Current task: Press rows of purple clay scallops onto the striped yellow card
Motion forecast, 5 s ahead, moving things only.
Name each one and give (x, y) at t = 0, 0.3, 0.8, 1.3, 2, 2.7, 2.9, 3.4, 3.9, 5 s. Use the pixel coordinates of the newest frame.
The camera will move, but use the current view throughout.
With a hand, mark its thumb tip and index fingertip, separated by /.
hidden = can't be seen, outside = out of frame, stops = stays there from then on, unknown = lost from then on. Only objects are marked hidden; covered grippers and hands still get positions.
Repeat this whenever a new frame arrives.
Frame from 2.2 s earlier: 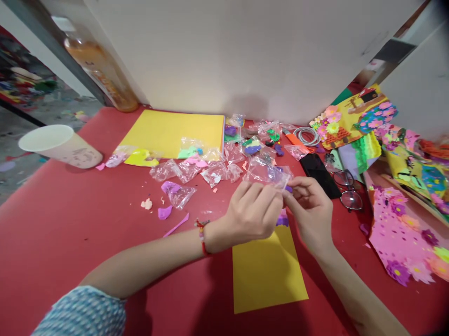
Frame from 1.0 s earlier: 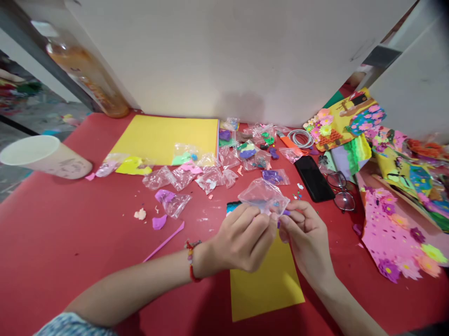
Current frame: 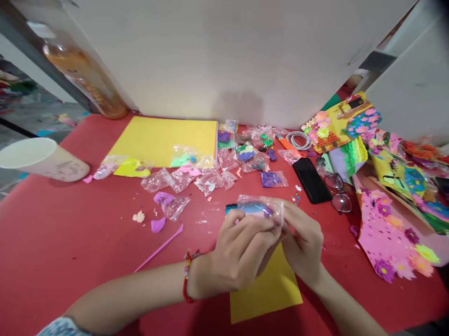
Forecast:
nearly empty clear plastic bag: (261, 209) (269, 207) (274, 215) (266, 204) (255, 182) (256, 180) (256, 179) hidden hidden (253, 178)
clear bag of purple clay: (274, 179) (274, 179) (274, 179) (274, 179) (274, 177) (277, 174) (277, 175) (275, 174) (277, 187) (290, 194)
left hand: (276, 233)/(279, 235) (274, 236)/(287, 232) (278, 218)/(277, 214) (266, 209)/(262, 208) (252, 187)/(252, 190) (257, 189)/(259, 187) (256, 190)/(258, 189) (263, 186)/(262, 187) (277, 183)/(274, 184) (250, 184)/(250, 183)
right hand: (275, 218)/(260, 208) (279, 209)/(277, 206) (286, 209)/(273, 210) (272, 197)/(275, 192) (279, 176)/(282, 179) (287, 174)/(290, 174) (288, 176)/(289, 173) (284, 175)/(284, 174) (293, 189)/(288, 189) (298, 195)/(295, 192)

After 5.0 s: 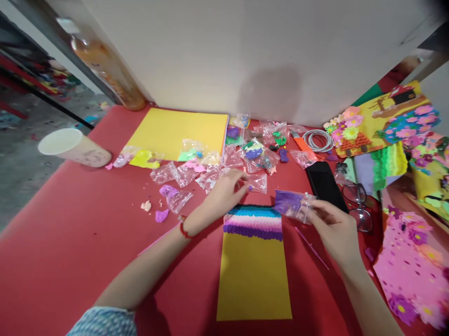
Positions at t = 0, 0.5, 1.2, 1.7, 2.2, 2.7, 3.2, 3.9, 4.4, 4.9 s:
nearly empty clear plastic bag: (255, 182) (256, 182) (255, 172) (255, 174) stops
clear bag of purple clay: (293, 205) (301, 201) (305, 205) (304, 206) (292, 203) (285, 202) (274, 213) (268, 211) (273, 212) (270, 219)
left hand: (252, 188)/(252, 187) (254, 184)/(252, 186) (262, 179)/(250, 182) unknown
right hand: (302, 208)/(300, 204) (315, 203)/(310, 200) (321, 208)/(315, 204) (320, 209)/(315, 204) (306, 206)/(304, 200) (291, 215)/(292, 203) (281, 215)/(279, 214) (271, 212)/(273, 209) (272, 214)/(272, 213) (269, 222)/(268, 214)

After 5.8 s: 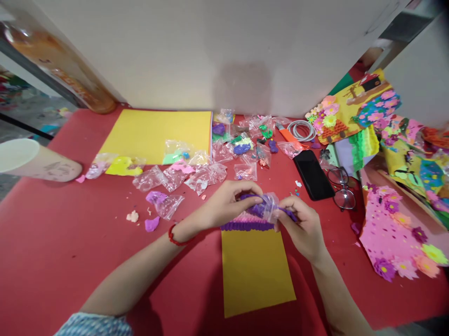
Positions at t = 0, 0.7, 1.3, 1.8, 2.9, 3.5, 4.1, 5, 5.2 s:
clear bag of purple clay: (261, 205) (244, 161) (238, 166) stops
yellow card with clay stripes: (255, 254) (255, 254) (257, 250) (259, 246) stops
lump of purple clay: (290, 215) (290, 208) (263, 228) (252, 239) (227, 246) (223, 263) (223, 260) (227, 245) (226, 245)
left hand: (261, 197)/(262, 201) (239, 162)/(242, 157) (239, 312)/(256, 270) (238, 264)/(243, 267) (232, 240)/(233, 242) (228, 265)/(237, 269) (228, 263)/(236, 266) (227, 242)/(230, 242) (225, 243)/(233, 242)
right hand: (275, 209)/(278, 215) (290, 200)/(284, 196) (264, 218)/(253, 222) (240, 240)/(241, 239) (249, 224)/(244, 227) (246, 236)/(234, 222) (235, 232)/(238, 233) (235, 243)/(231, 245) (232, 244)/(220, 241)

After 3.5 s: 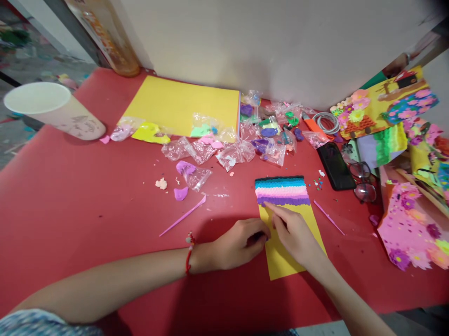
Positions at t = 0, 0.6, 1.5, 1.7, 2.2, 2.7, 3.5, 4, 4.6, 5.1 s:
lump of purple clay: (255, 237) (256, 234) (264, 218) (264, 218) (263, 222) (263, 222) hidden hidden (266, 222) (269, 228)
left hand: (261, 239)/(270, 243) (261, 236)/(269, 240) (266, 214)/(265, 216) (265, 214)/(269, 216) (266, 218)/(277, 213) (268, 220)/(270, 213) (260, 245)/(263, 244) (260, 243)/(261, 245) (271, 225)/(281, 212) (274, 225)/(278, 236)
right hand: (276, 214)/(261, 202) (268, 209)/(268, 211) (273, 217)/(270, 218) (268, 218)/(260, 212) (268, 219)/(261, 221) (287, 203)/(279, 204) (278, 220)/(264, 207) (276, 214)/(264, 208) (272, 229)/(265, 220) (289, 230)/(274, 224)

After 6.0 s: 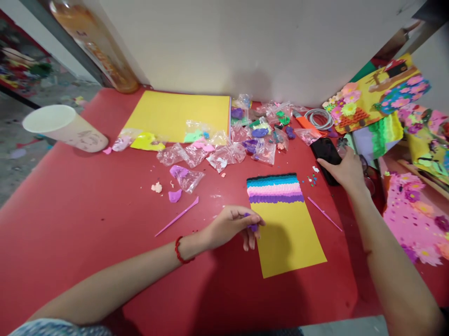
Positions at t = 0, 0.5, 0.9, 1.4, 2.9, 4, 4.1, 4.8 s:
clear bag of purple clay: (257, 147) (257, 147) (257, 147) (257, 147) (257, 147) (269, 155) (272, 159) (274, 164)
lump of purple clay: (253, 226) (250, 220) (253, 213) (250, 224) hidden (296, 155) (297, 157) (299, 166)
left hand: (264, 220)/(262, 228) (260, 213)/(264, 215) (255, 208)/(263, 209) (262, 219)/(258, 211) (252, 156)/(286, 169) (270, 153)/(269, 165) (274, 160)/(271, 173) (272, 158)/(273, 162)
right hand: (318, 159)/(347, 145) (317, 160)/(344, 146) (318, 160)/(341, 147) (320, 161)/(338, 148) (269, 196)/(249, 171) (273, 153)/(273, 147) (275, 153)/(271, 151) (274, 164)/(272, 154)

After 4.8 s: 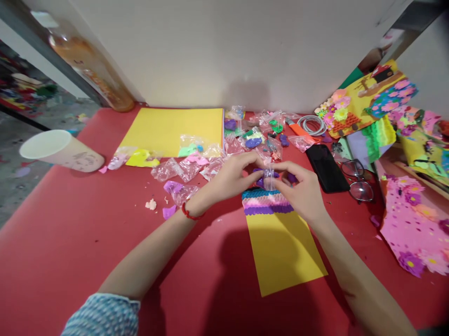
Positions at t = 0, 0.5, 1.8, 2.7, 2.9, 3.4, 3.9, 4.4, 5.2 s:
clear bag of purple clay: (265, 177) (249, 158) (251, 167) stops
lump of purple clay: (290, 178) (293, 173) (265, 202) (271, 193) (272, 191) (286, 213) (295, 215) (293, 214) (286, 196)
left hand: (262, 171)/(264, 175) (235, 153)/(241, 152) (266, 184)/(276, 196) (287, 204)/(301, 200) (274, 184)/(285, 180) (297, 214)/(310, 200) (293, 214)/(314, 195) (288, 215)/(312, 199) (282, 200)/(313, 187)
right hand: (265, 177)/(263, 167) (294, 170)/(283, 164) (300, 219)/(296, 207) (282, 208)/(301, 196) (292, 207)/(311, 196) (295, 210)/(313, 202) (299, 209)/(322, 204) (295, 207)/(315, 201) (302, 212)/(318, 205)

